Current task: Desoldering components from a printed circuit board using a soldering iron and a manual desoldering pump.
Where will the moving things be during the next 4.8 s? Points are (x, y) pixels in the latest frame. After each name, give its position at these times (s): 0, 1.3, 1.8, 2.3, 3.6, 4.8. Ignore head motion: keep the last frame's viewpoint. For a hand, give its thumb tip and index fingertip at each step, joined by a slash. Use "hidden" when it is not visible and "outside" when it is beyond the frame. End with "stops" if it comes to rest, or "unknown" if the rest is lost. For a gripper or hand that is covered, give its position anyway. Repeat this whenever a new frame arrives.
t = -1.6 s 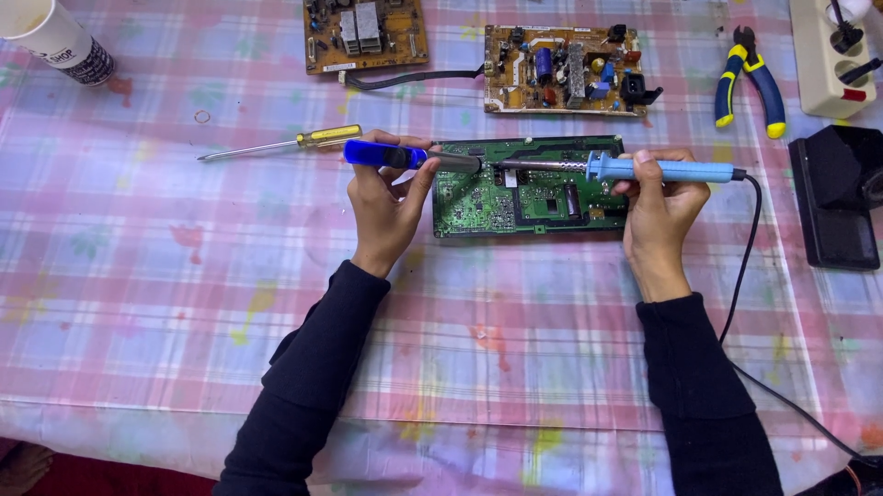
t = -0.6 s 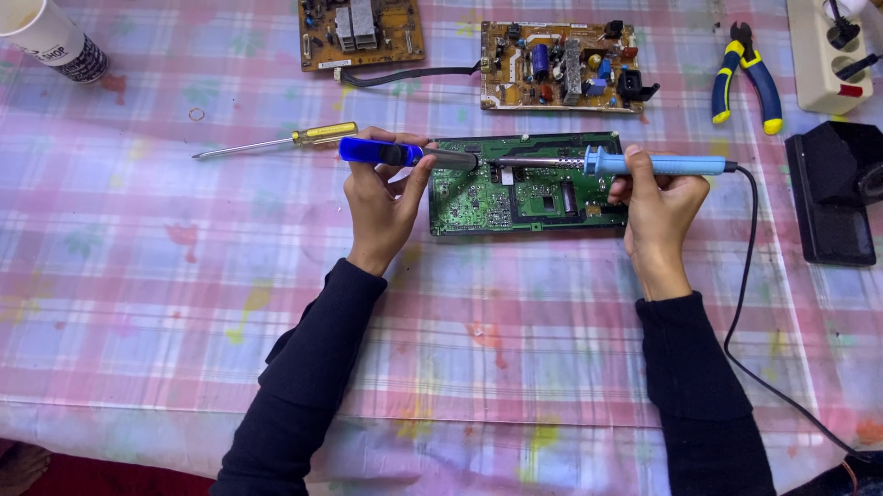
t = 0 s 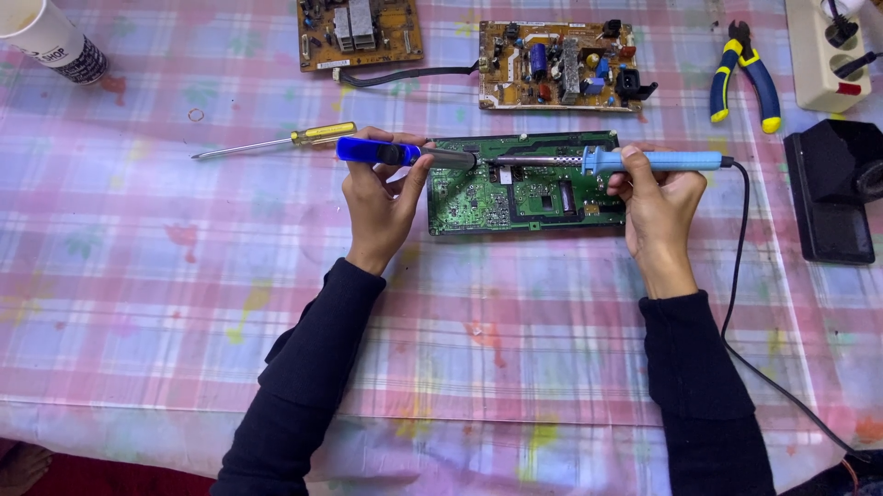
light blue soldering iron: (615, 161) (615, 162) (615, 164) (619, 163) (603, 114) (583, 109)
right hand: (621, 144)/(627, 153) (620, 147)/(628, 145) (619, 150)/(627, 145) (636, 142)/(636, 153) (593, 95)/(603, 105) (563, 108)/(579, 101)

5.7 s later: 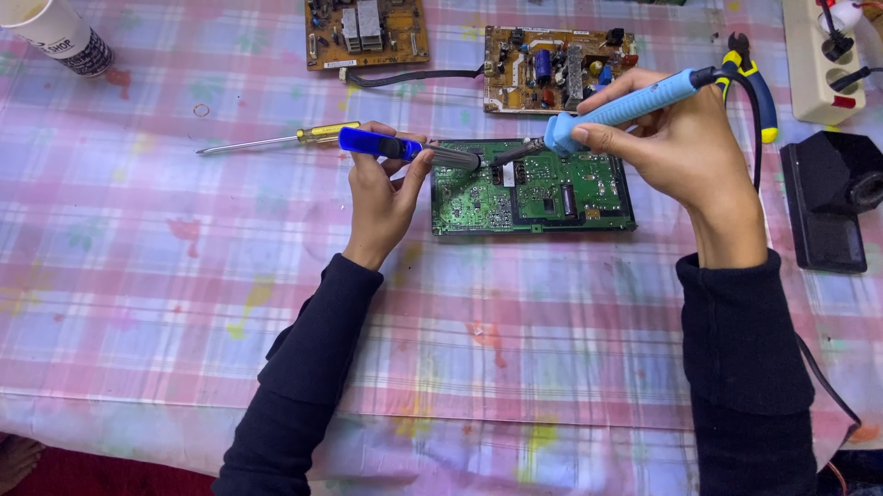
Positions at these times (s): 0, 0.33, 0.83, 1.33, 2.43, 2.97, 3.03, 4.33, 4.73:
light blue soldering iron: (593, 121) (595, 118) (595, 119) (595, 119) (595, 120) (593, 123) (594, 124) (600, 122) (613, 141)
right hand: (569, 129)/(581, 115) (572, 123)/(585, 114) (574, 123)/(587, 114) (574, 124)/(588, 113) (572, 127)/(584, 114) (571, 132)/(579, 117) (570, 135)/(577, 120) (579, 124)/(590, 115) (597, 137)/(610, 123)

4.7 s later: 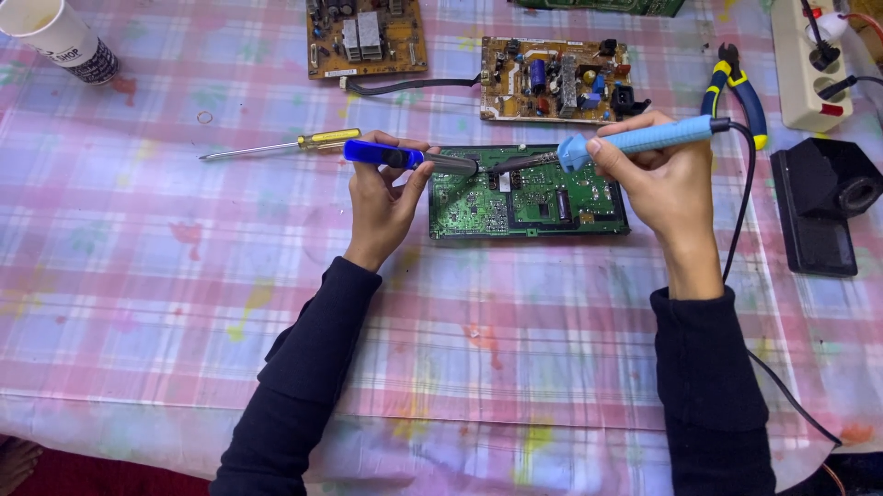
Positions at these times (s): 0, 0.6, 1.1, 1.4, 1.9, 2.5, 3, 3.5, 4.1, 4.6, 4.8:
light blue soldering iron: (604, 147) (608, 150) (610, 151) (622, 162) (661, 165) (734, 174) (743, 180) (770, 184) (623, 191) stops
blue desoldering pump: (408, 158) (410, 159) (414, 161) (442, 128) (508, 90) (371, 159) (373, 159) (374, 161) (415, 183) stops
left hand: (428, 165)/(396, 144) (427, 163)/(395, 143) (431, 165)/(401, 145) (464, 143)/(441, 117) (519, 126)/(512, 57) (396, 162)/(366, 146) (398, 162)/(369, 148) (399, 167)/(368, 148) (436, 184)/(409, 166) stops
right hand: (588, 143)/(601, 130) (592, 142)/(607, 135) (594, 143)/(609, 135) (614, 148)/(623, 145) (665, 153)/(669, 156) (750, 170)/(753, 163) (763, 176)/(762, 172) (789, 172)/(786, 173) (630, 169)/(632, 180) stops

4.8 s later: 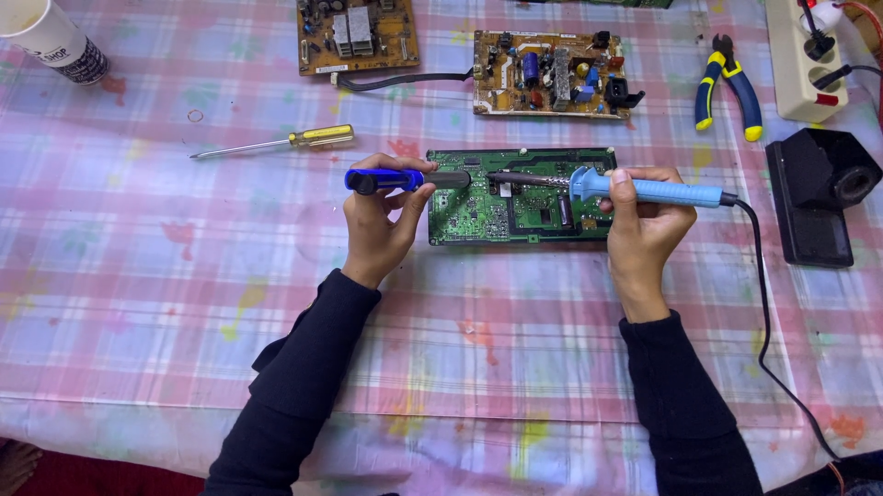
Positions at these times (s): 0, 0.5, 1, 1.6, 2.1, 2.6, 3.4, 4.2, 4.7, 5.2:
light blue soldering iron: (611, 187) (611, 187) (611, 188) (616, 186) (616, 187) (620, 189) (629, 179) (628, 180) (613, 179) (609, 188)
right hand: (616, 164)/(620, 174) (617, 164)/(620, 174) (617, 164)/(621, 174) (623, 163)/(626, 174) (623, 164)/(627, 173) (628, 165)/(631, 176) (637, 161)/(642, 169) (632, 164)/(638, 172) (616, 165)/(625, 171) (615, 166)/(618, 176)

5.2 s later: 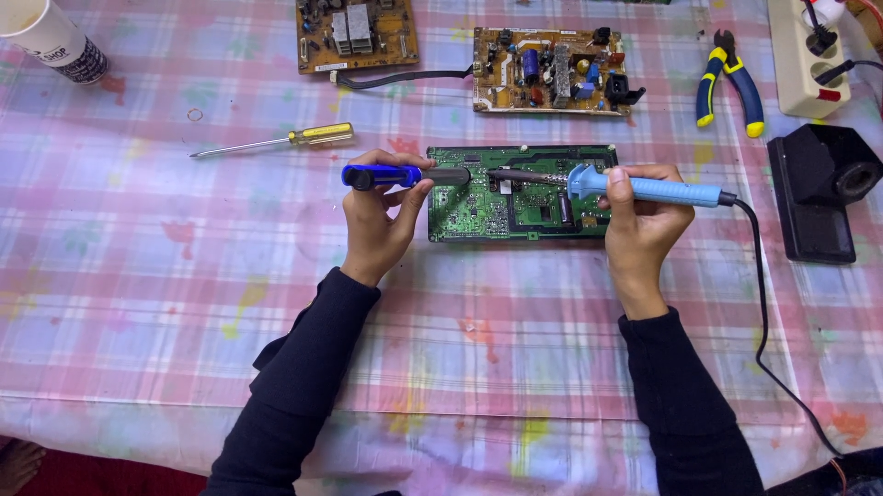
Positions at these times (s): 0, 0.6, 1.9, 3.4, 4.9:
light blue soldering iron: (608, 185) (609, 184) (578, 108) (616, 153) (528, 68)
blue desoldering pump: (404, 176) (404, 176) (398, 169) (401, 170) (333, 173)
left hand: (425, 179)/(397, 162) (425, 179)/(396, 161) (420, 176)/(398, 160) (424, 179)/(400, 159) (364, 165)/(317, 155)
right hand: (615, 162)/(618, 172) (616, 162)/(619, 173) (555, 109)/(569, 105) (622, 138)/(621, 144) (503, 77)/(522, 65)

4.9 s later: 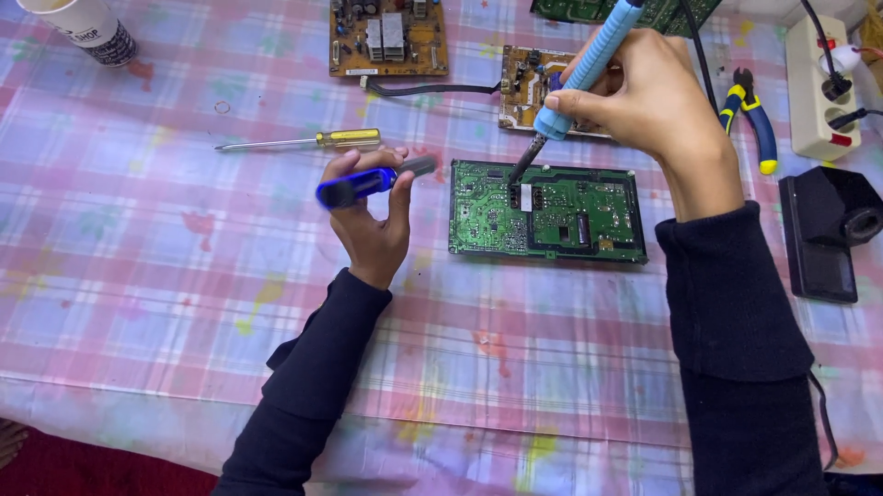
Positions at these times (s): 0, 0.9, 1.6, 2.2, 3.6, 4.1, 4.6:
light blue soldering iron: (573, 94) (573, 101) (575, 98) (643, 158) (597, 191) (558, 99) (558, 95)
blue desoldering pump: (377, 180) (389, 198) (429, 189) (441, 186) (445, 188) (446, 202) (444, 200)
left hand: (406, 175)/(364, 163) (388, 207)/(362, 199) (443, 191)/(434, 170) (463, 201)/(433, 168) (465, 204)/(439, 174) (469, 220)/(446, 186) (469, 222)/(445, 186)
right hand: (547, 100)/(566, 90) (548, 97)/(575, 98) (550, 100)/(571, 97) (634, 138)/(644, 148) (579, 166)/(596, 180) (538, 93)/(559, 102) (538, 87)/(558, 96)

